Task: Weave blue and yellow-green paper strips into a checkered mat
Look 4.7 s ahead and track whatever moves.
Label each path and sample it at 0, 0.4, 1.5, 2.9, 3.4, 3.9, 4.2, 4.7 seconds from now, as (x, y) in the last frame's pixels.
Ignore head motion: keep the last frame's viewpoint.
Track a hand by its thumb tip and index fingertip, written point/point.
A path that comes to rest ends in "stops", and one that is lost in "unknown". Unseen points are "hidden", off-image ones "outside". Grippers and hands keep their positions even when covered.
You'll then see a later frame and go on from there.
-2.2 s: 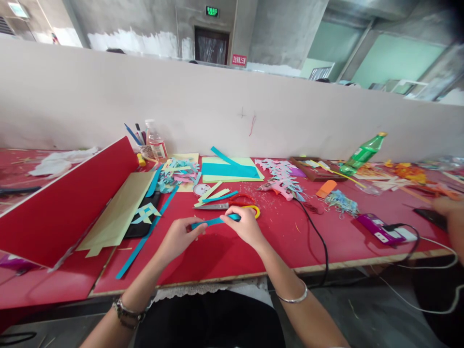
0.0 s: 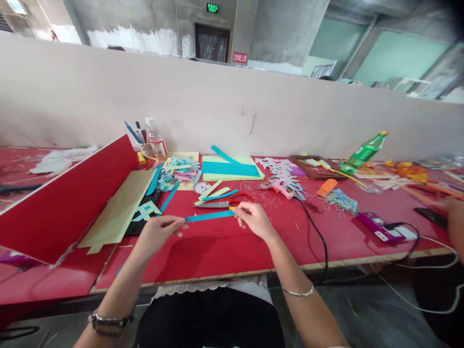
blue paper strip: (210, 216) (207, 214) (214, 187) stops
blue paper strip: (164, 206) (164, 206) (164, 206) (173, 234) (192, 221) (204, 229) (200, 238) (204, 237)
left hand: (186, 220)/(187, 225) (183, 218)/(183, 224) (165, 249)/(162, 239) (175, 241)/(176, 228) (198, 228)/(195, 229) (201, 233)/(198, 242) (200, 238)/(199, 239) (198, 241)/(196, 244)
right hand: (234, 209)/(239, 219) (232, 208)/(239, 220) (229, 187)/(230, 181) (177, 227)/(177, 221) (206, 212)/(206, 209) (215, 220)/(209, 210) (207, 235)/(204, 233) (210, 237)/(208, 237)

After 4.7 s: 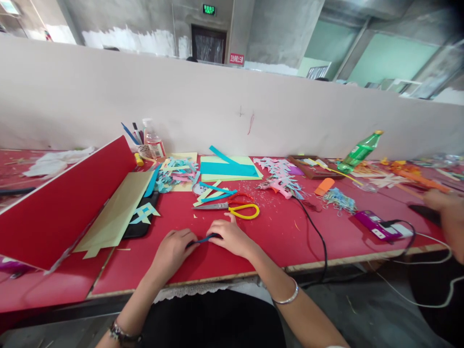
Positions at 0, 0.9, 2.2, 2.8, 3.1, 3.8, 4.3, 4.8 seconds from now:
blue paper strip: (204, 239) (206, 235) (210, 234) (210, 226) (211, 223) (207, 230) (209, 208) (200, 205)
left hand: (198, 243)/(196, 245) (204, 237)/(204, 239) (199, 236)/(200, 245) (187, 232)/(189, 240) (186, 230)/(188, 237) (207, 235)/(210, 224) (215, 206)/(215, 218) (207, 198)/(210, 209)
right hand: (209, 238)/(208, 238) (208, 237)/(205, 239) (215, 234)/(218, 236) (234, 219)/(236, 226) (237, 213)/(235, 224) (225, 220)/(232, 235) (232, 198)/(231, 202) (219, 190)/(214, 190)

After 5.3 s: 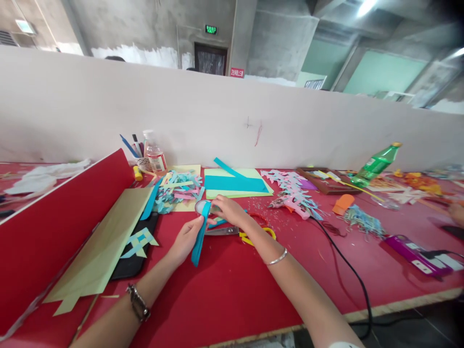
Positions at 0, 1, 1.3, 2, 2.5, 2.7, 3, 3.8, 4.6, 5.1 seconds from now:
blue paper strip: (200, 234) (205, 244) (208, 240) (202, 245) (215, 234) (212, 233) (212, 233) (215, 232) (206, 230) (204, 228)
yellow-green paper strip: (216, 204) (245, 213) (235, 233) (243, 222) (245, 215) (247, 214) (248, 219) (245, 221) (241, 227) (239, 221)
left hand: (205, 216)/(214, 223) (211, 223)/(207, 234) (211, 222)/(213, 228) (205, 219)/(207, 224) (217, 245)/(218, 229) (212, 238)/(215, 233) (217, 234)/(216, 229) (217, 229)/(218, 232) (216, 230)/(215, 229) (217, 230)/(217, 225)
right hand: (213, 211)/(212, 210) (245, 211)/(245, 208) (233, 233)/(229, 232) (241, 217)/(241, 222) (248, 209)/(249, 213) (248, 216)/(250, 210) (248, 221)/(252, 219) (247, 221)/(246, 219) (240, 227)/(239, 225) (241, 225)/(239, 216)

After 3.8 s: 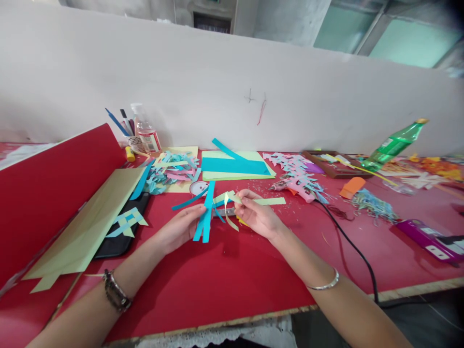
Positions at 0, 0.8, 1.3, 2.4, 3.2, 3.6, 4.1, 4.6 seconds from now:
blue paper strip: (207, 212) (197, 210) (194, 207) (206, 214) (210, 222) (200, 223) (199, 219) (200, 216)
yellow-green paper strip: (240, 199) (236, 206) (233, 199) (232, 210) (243, 199) (248, 195) (251, 190) (254, 193)
left hand: (208, 209)/(211, 212) (208, 210)/(208, 210) (209, 210)/(210, 206) (199, 199)/(214, 209) (208, 212)/(211, 206) (204, 207)/(201, 218) (200, 203)/(200, 215) (195, 199)/(202, 205)
right hand: (242, 200)/(242, 198) (234, 207)/(233, 204) (236, 204)/(234, 195) (231, 204)/(229, 197) (246, 191)/(247, 186) (247, 189)/(249, 186) (250, 189)/(251, 186) (252, 193)/(250, 188)

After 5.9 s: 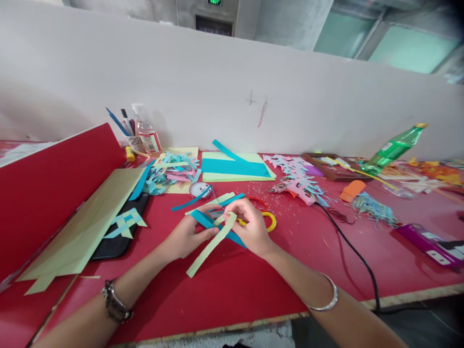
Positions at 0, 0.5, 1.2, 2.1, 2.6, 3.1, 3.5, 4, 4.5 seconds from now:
blue paper strip: (212, 227) (211, 220) (224, 199) (214, 211) (217, 209) (224, 226) (235, 246) (241, 239) (244, 245)
yellow-green paper strip: (225, 227) (219, 228) (212, 218) (195, 221) (192, 217) (192, 220) (196, 235) stops
left hand: (220, 229)/(223, 210) (217, 222)/(217, 223) (205, 205)/(206, 215) (210, 211)/(209, 224) (205, 207)/(202, 223) (204, 205)/(209, 225) (211, 216)/(216, 238) (212, 216)/(217, 236) (216, 221)/(217, 237)
right hand: (225, 217)/(229, 213) (217, 233)/(212, 220) (229, 207)/(223, 219) (221, 219)/(221, 231) (223, 218)/(222, 230) (221, 223)/(215, 219) (218, 227)/(215, 227) (221, 218)/(225, 229) (219, 223)/(217, 222)

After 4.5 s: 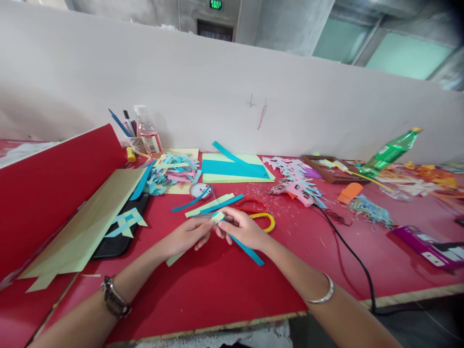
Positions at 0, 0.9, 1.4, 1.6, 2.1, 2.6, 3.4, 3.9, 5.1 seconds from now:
blue paper strip: (243, 245) (250, 242) (252, 243) (251, 242) (252, 243) (251, 244) (245, 241) (245, 244) (219, 218)
yellow-green paper strip: (198, 235) (199, 238) (200, 236) (200, 235) (200, 236) (198, 238) (199, 235) (199, 242) (188, 255)
woven blue and yellow-green paper piece: (126, 222) (132, 218) (135, 215) (134, 211) (133, 201) (129, 207) (121, 218) stops
left hand: (216, 221)/(216, 237) (152, 222)/(146, 203) (124, 210)/(122, 213) unknown
right hand: (219, 223)/(216, 222) (223, 214)/(224, 223) (224, 213)/(224, 222) (224, 213)/(225, 222) (223, 214)/(224, 223) (222, 215)/(223, 224) (220, 216)/(222, 225) (220, 217)/(224, 226) (224, 218)/(227, 224)

